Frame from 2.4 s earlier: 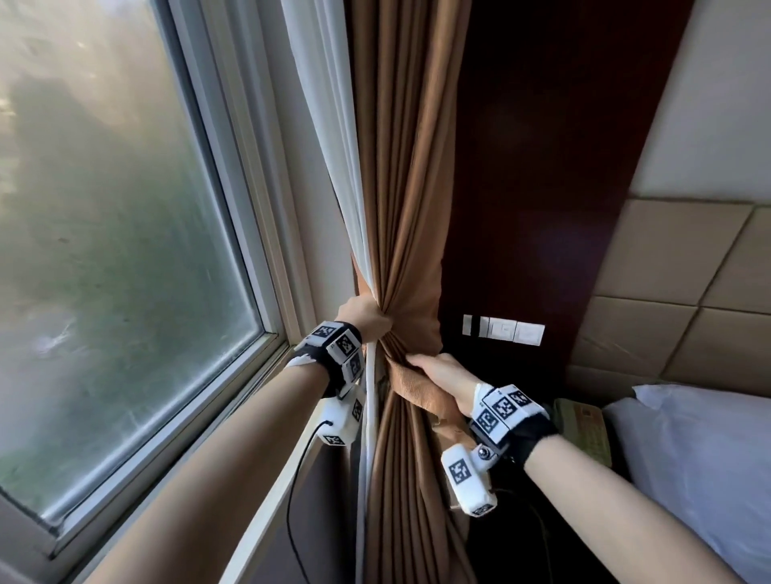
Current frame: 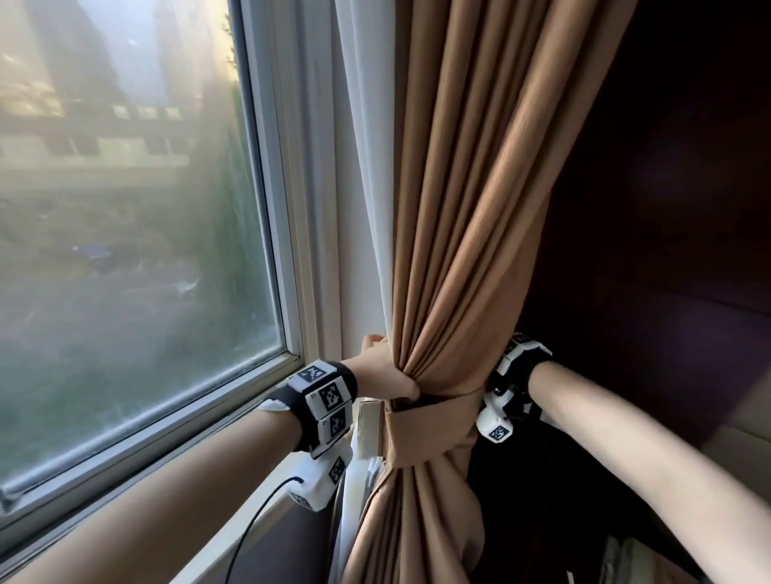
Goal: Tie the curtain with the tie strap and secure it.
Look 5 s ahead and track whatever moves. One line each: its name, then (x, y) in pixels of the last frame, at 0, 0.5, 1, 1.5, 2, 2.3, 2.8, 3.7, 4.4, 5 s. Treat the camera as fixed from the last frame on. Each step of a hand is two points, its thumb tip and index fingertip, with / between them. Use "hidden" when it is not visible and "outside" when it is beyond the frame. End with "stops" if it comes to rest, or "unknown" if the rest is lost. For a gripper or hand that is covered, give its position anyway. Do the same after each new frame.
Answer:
brown curtain bunched with white sheer: hidden hidden (454, 298) (448, 309) (439, 309) (424, 310) (420, 312) (422, 281) (433, 287) (435, 282)
brown fabric tie strap: hidden hidden (442, 427) (426, 426) (411, 425) (401, 424) (392, 422) (390, 400) (404, 403) (404, 398)

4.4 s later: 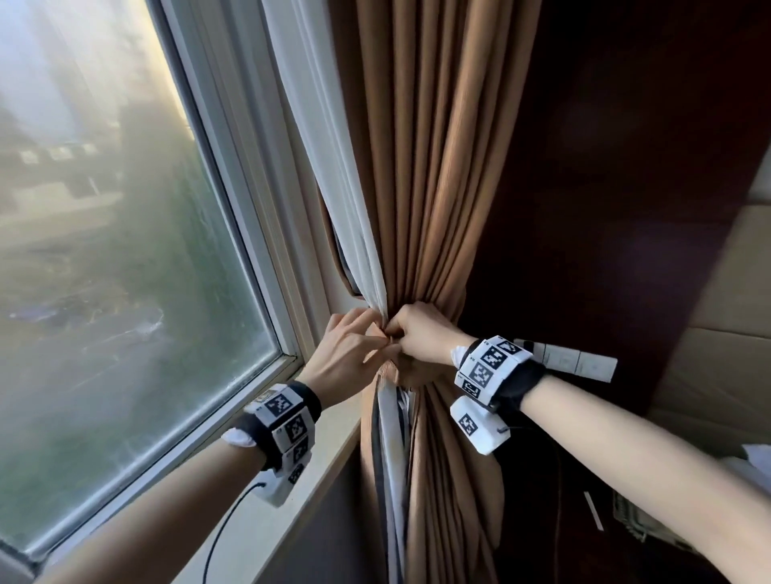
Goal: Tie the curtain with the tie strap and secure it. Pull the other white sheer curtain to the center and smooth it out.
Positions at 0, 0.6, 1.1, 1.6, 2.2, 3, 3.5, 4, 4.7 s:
brown curtain bunched with white sheer: (417, 253) (417, 247) (415, 249) (417, 247) (417, 245) (432, 249) (425, 245) (431, 268) hidden
brown fabric tie strap: (412, 368) (411, 365) (409, 363) (411, 364) (409, 361) (426, 354) (434, 349) (451, 350) hidden
left hand: (398, 346)/(386, 359) (391, 338)/(369, 369) (369, 362)/(377, 359) (391, 370)/(383, 356) (388, 342)/(386, 327) (413, 361)/(401, 348) (410, 363)/(400, 351) (332, 346)/(352, 337) unknown
right hand: (393, 342)/(385, 347) (388, 336)/(381, 333) (391, 331)/(387, 336) (383, 331)/(383, 331) (406, 330)/(386, 327) (424, 371)/(417, 367) (473, 405)/(425, 386) (399, 394)/(395, 396) unknown

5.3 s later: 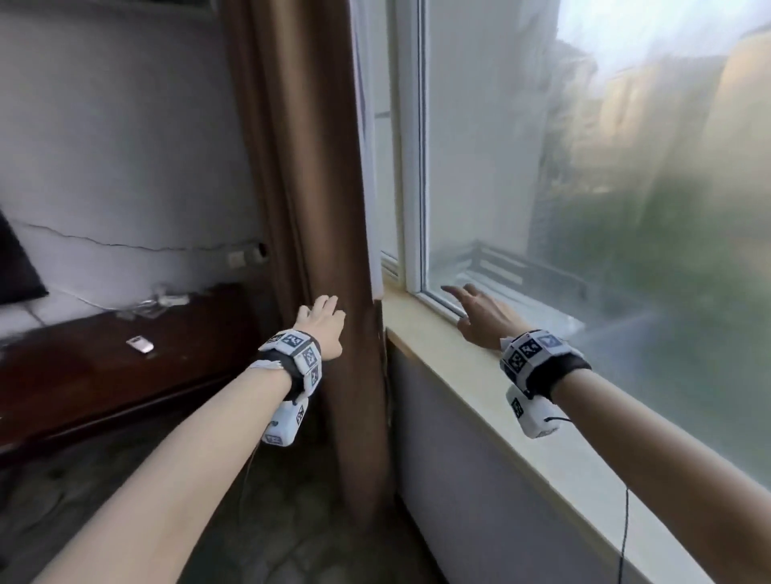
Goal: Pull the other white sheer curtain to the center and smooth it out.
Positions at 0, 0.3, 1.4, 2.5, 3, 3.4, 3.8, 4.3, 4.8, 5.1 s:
brown curtain: (323, 241) (323, 241) (276, 197) (273, 185) (274, 183) (271, 191) (260, 188) (265, 179) (271, 195) (268, 196)
white sheer curtain: (371, 211) (371, 211) (327, 171) (321, 182) (312, 183) (304, 188) stops
left hand: (336, 340)/(342, 315) (316, 250)/(285, 223) (249, 173)/(250, 185) (254, 168)/(258, 176) (257, 182)/(257, 187) (274, 195)/(251, 177) (289, 183)/(281, 177) (290, 189)/(281, 167) (297, 201)/(300, 201) (287, 213)/(294, 208)
right hand: (464, 320)/(444, 288) (365, 238)/(389, 194) (291, 183)/(300, 169) (288, 178)/(294, 168) (288, 189)/(298, 178) (288, 209)/(291, 181) (298, 222)/(288, 213) (317, 211)/(326, 207) (319, 211)/(329, 208) (314, 208)/(316, 209)

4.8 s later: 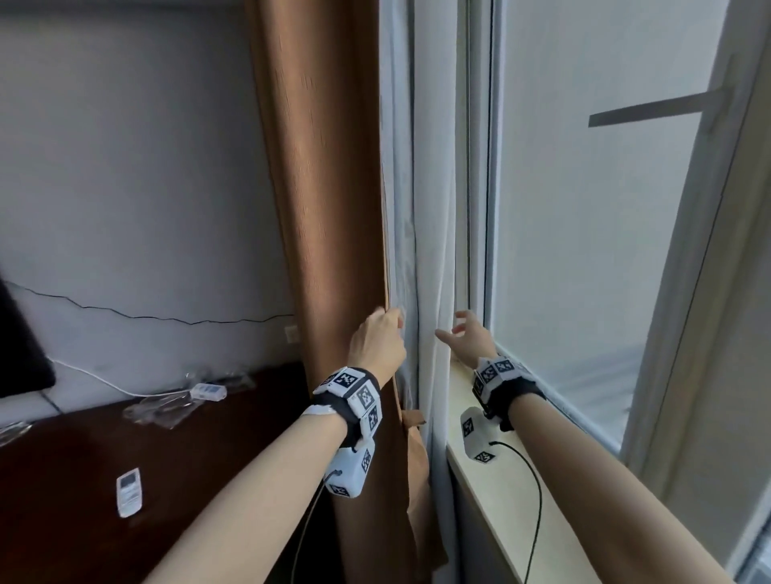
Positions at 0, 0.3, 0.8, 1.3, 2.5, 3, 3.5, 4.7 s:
brown curtain: (341, 301) (335, 298) (333, 312) (301, 312) (302, 316) (303, 315) (287, 309) (273, 297)
white sheer curtain: (424, 313) (413, 308) (410, 329) (374, 329) (380, 353) (377, 344) (363, 335) (358, 334)
left hand: (395, 328)/(402, 324) (371, 350)/(385, 336) (405, 333)/(382, 356) (308, 357)/(356, 298) (378, 345)/(353, 368) (346, 345)/(341, 300) (301, 346)/(331, 331) (290, 341)/(310, 331)
right hand: (436, 329)/(455, 317) (425, 318)/(429, 317) (384, 373)/(386, 373) (416, 347)/(417, 336) (363, 379)/(360, 374) (403, 356)/(396, 356) (375, 337)/(404, 308) (405, 349)/(424, 362)

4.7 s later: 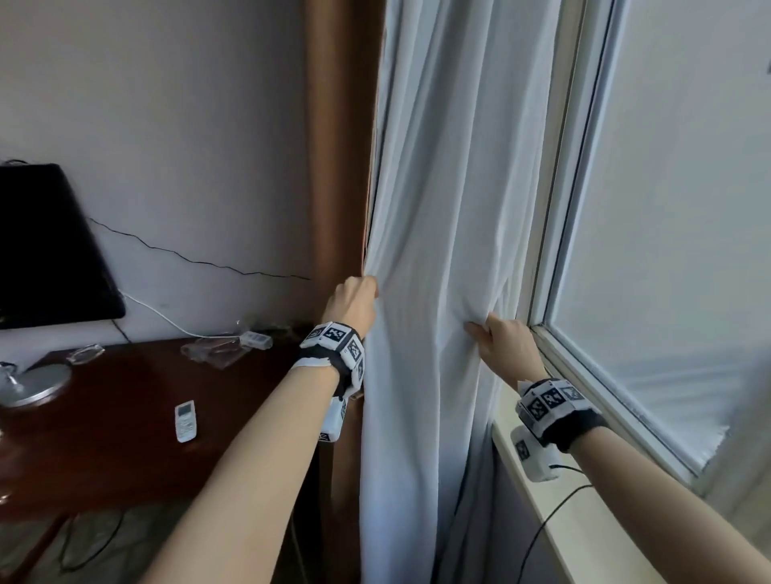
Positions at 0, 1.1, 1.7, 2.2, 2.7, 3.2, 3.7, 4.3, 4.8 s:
brown curtain: (340, 253) (373, 274) (387, 276) (375, 272) (350, 277) (342, 276) (357, 269) (372, 268) (365, 275)
white sheer curtain: (434, 301) (474, 325) (479, 323) (460, 320) (429, 310) (419, 314) (449, 315) (459, 328) (446, 319)
left hand: (354, 300)/(373, 293) (384, 327)/(457, 299) (446, 320)/(447, 335) (413, 321)/(418, 326) (368, 321)/(417, 284) (360, 326)/(390, 310) (381, 324)/(407, 300) (447, 332)/(426, 328) (416, 319)/(413, 318)
right hand: (472, 323)/(492, 340) (536, 344)/(545, 358) (447, 366)/(452, 368) (469, 360)/(467, 356) (442, 313)/(455, 301) (439, 331)/(421, 323) (486, 342)/(493, 339) (425, 398)/(415, 375) (470, 326)/(496, 303)

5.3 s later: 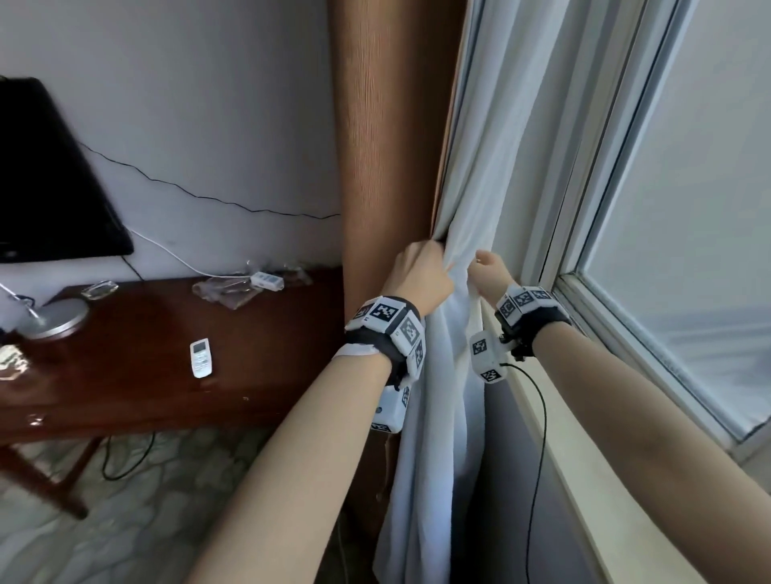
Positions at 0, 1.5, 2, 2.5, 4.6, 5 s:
brown curtain: (385, 217) (388, 215) (389, 231) (377, 230) (382, 218) (376, 228)
white sheer curtain: (455, 265) (485, 273) (460, 270) (458, 268) (459, 266) (452, 273)
left hand: (444, 263)/(441, 258) (456, 258)/(437, 255) (453, 257)/(438, 256) (460, 257)/(445, 253) (453, 263)/(433, 253) (452, 262)/(432, 247)
right hand: (464, 264)/(465, 272) (509, 310)/(495, 300) (461, 283)/(452, 275) (451, 277)/(446, 277) (460, 288)/(456, 277) unknown

